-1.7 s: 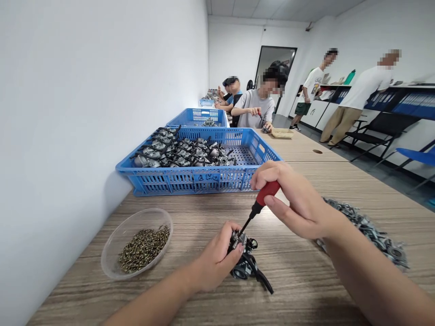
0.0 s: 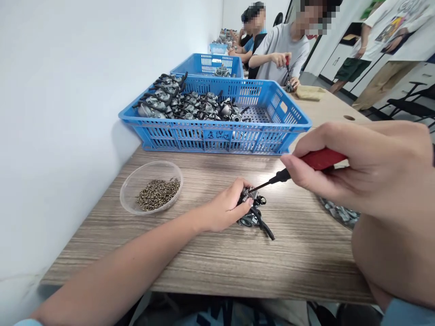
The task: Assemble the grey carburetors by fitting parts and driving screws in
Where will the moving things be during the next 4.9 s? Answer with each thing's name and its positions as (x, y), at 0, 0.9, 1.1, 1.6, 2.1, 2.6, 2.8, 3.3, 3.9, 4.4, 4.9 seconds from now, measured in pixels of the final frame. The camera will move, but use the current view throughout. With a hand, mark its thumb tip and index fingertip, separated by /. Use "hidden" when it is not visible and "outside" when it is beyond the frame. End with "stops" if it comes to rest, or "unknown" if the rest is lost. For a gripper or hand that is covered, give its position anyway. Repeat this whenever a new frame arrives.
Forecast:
red-handled screwdriver: (299, 167) (291, 157) (296, 158) (296, 162) (292, 161) (291, 163) (292, 159) (301, 170) (296, 162) (289, 162) (300, 163)
right hand: (287, 163)/(302, 161) (284, 167)/(292, 154) (291, 161)/(292, 155) (296, 168)/(294, 162) (287, 167)/(287, 156) (281, 164)/(294, 160) (288, 165)/(293, 156) (293, 172)/(291, 167) (285, 160)/(299, 159) (285, 167)/(289, 156) (296, 172)/(295, 163)

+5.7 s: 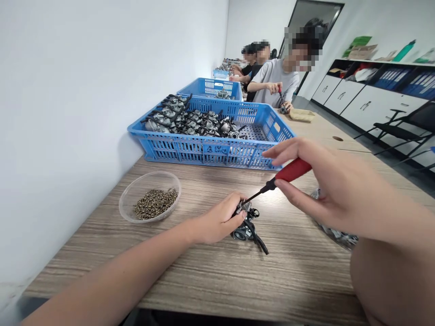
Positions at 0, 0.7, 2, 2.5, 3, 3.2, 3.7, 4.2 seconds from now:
red-handled screwdriver: (281, 177) (282, 175) (280, 178) (279, 178) (274, 171) (277, 169) (289, 169) (282, 172)
right hand: (275, 182)/(276, 177) (274, 173)/(280, 175) (272, 184)/(279, 178) (273, 181)/(280, 177) (262, 173)/(272, 162) (266, 168)/(276, 159) (275, 166)/(290, 157) (270, 171)/(281, 162)

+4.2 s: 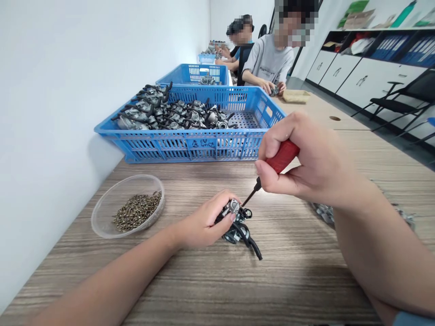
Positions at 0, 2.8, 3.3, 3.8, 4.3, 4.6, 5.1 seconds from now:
red-handled screwdriver: (272, 168) (293, 181) (283, 173) (295, 181) (286, 180) (287, 175) (284, 180)
right hand: (259, 166)/(270, 156) (289, 191)/(292, 187) (281, 183)/(283, 166) (292, 194)/(288, 178) (290, 193)/(287, 183) (289, 184)/(285, 173) (281, 190)/(280, 184)

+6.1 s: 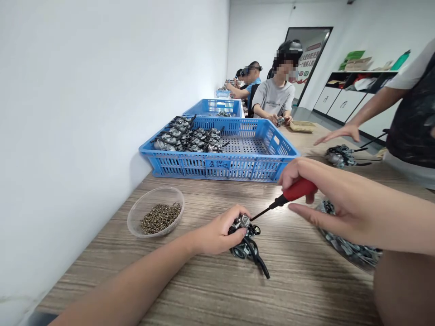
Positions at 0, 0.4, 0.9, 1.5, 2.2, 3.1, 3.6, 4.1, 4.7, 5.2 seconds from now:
red-handled screwdriver: (287, 195) (287, 196) (284, 194) (285, 194) (282, 196) (289, 206) (285, 208) (287, 205) (286, 199) (286, 198)
left hand: (246, 233)/(249, 222) (246, 232)/(249, 222) (246, 232)/(249, 221) (244, 231)/(248, 220) (244, 229)/(246, 220) (240, 232)/(244, 220) (238, 220)/(245, 220) stops
right hand: (286, 206)/(285, 196) (285, 208)/(282, 195) (284, 203)/(287, 200) (279, 199)/(283, 195) (284, 203)/(281, 199) (287, 212)/(281, 212) (284, 207)/(283, 210) (291, 203)/(287, 212) (283, 202)/(274, 199) (277, 205)/(275, 195)

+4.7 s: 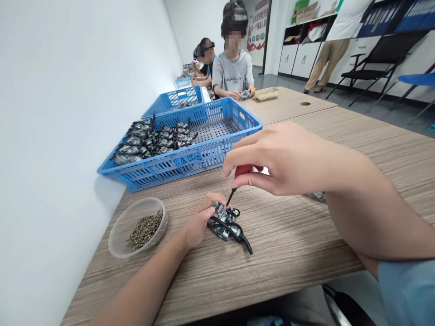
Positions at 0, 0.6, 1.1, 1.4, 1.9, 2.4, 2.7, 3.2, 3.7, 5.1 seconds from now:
red-handled screwdriver: (240, 175) (238, 175) (238, 178) (237, 176) (235, 172) (238, 173) (237, 171) (234, 183) (234, 179) (230, 195)
left hand: (214, 207)/(225, 207) (215, 208)/(225, 207) (214, 209)/(225, 207) (215, 209)/(225, 206) (217, 207)/(225, 203) (220, 211)/(227, 205) (221, 209)/(227, 203) (224, 210)/(231, 202) (223, 212)/(229, 202) (233, 228)/(229, 203)
right hand: (238, 178)/(229, 178) (231, 184)/(229, 175) (228, 188)/(236, 182) (231, 184)/(237, 174) (232, 179)/(234, 177) (230, 176)/(237, 171) (231, 174)/(236, 170) (229, 185)/(229, 181) (229, 183)/(230, 179) (224, 216)/(227, 208)

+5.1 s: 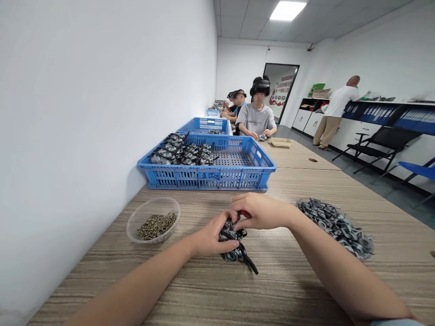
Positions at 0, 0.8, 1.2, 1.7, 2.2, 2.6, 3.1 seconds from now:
red-handled screwdriver: (243, 214) (276, 183) (392, 170) (427, 204) outside outside hidden
grey carburetor assembly with black lever: (235, 243) (255, 199) (356, 189) (404, 220) stops
left hand: (238, 246)/(237, 223) (234, 234)/(229, 207) (234, 237)/(231, 211) (233, 231)/(231, 211) (235, 239)/(233, 215) (240, 245)/(237, 219) (242, 245)/(236, 221)
right hand: (234, 231)/(238, 225) (263, 186)/(269, 189) (365, 174)/(379, 174) (415, 207)/(430, 209) (403, 223)/(408, 218) (377, 260)/(379, 247) (380, 259)/(372, 261)

